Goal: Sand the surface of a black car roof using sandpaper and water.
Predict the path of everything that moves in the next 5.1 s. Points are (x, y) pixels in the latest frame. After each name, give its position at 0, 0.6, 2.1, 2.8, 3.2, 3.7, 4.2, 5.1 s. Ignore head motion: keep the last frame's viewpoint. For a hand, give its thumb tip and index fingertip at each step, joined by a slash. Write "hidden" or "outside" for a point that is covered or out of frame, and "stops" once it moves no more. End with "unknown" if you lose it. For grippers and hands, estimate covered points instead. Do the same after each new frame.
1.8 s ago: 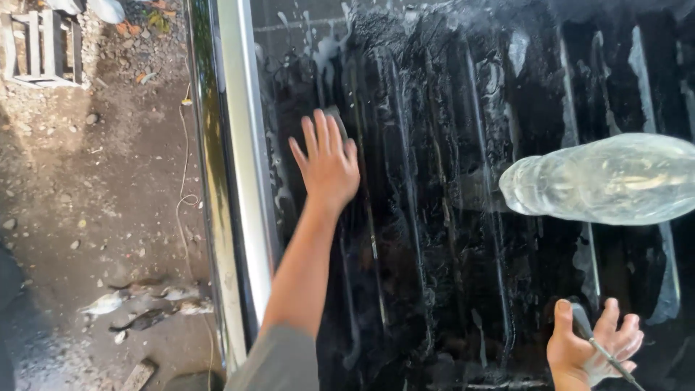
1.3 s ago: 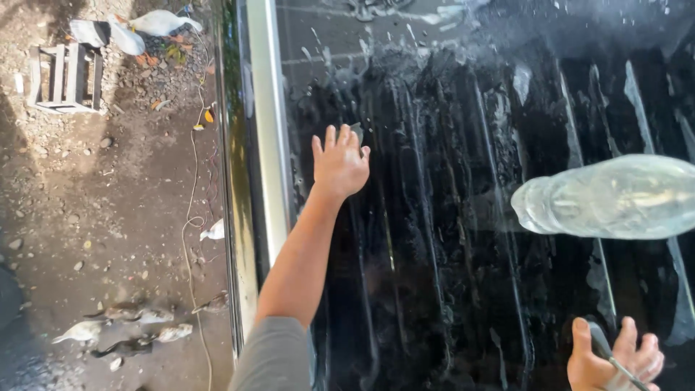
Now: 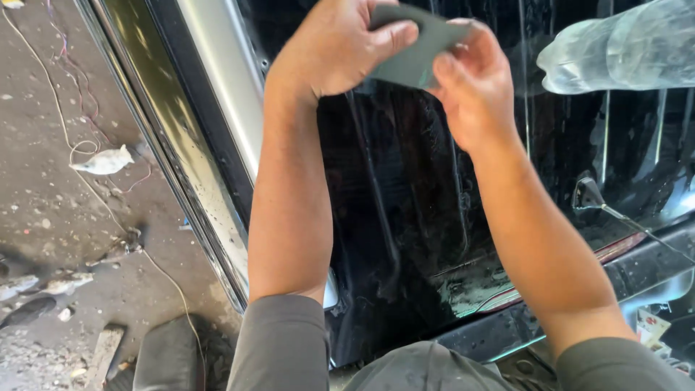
dark gray sandpaper piece: (413, 50) (399, 25) hidden hidden hidden hidden hidden hidden
left hand: (412, 39)/(406, 43) outside (335, 5)/outside outside outside outside (340, 14)/outside (340, 10)/outside
right hand: (443, 61)/(449, 31) (394, 70)/(397, 10) (361, 45)/outside outside outside (328, 50)/outside (332, 75)/outside (340, 110)/(324, 52)

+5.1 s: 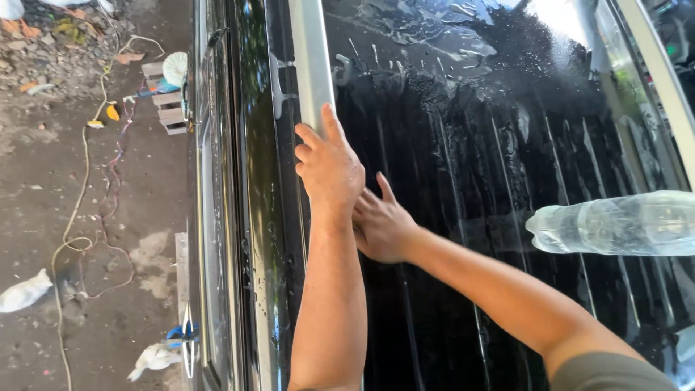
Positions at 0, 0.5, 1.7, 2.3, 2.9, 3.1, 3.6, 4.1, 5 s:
dark gray sandpaper piece: hidden hidden (376, 214) (385, 173) (386, 143) (382, 150) (385, 139) (392, 124) (382, 181)
left hand: (344, 156)/(320, 106) (351, 151)/(318, 103) (342, 160)/(321, 111) (346, 154)/(326, 105) (344, 160)/(324, 111) (343, 159)/(321, 111) (344, 170)/(325, 122) (348, 165)/(331, 116) (334, 166)/(321, 115)
right hand: (341, 221)/(331, 181) (355, 225)/(355, 179) (380, 226)/(374, 195) (394, 198)/(391, 164) (389, 167)/(388, 135) (376, 176)/(386, 141) (378, 164)/(393, 132) (387, 146)/(399, 118) (387, 206)/(386, 174)

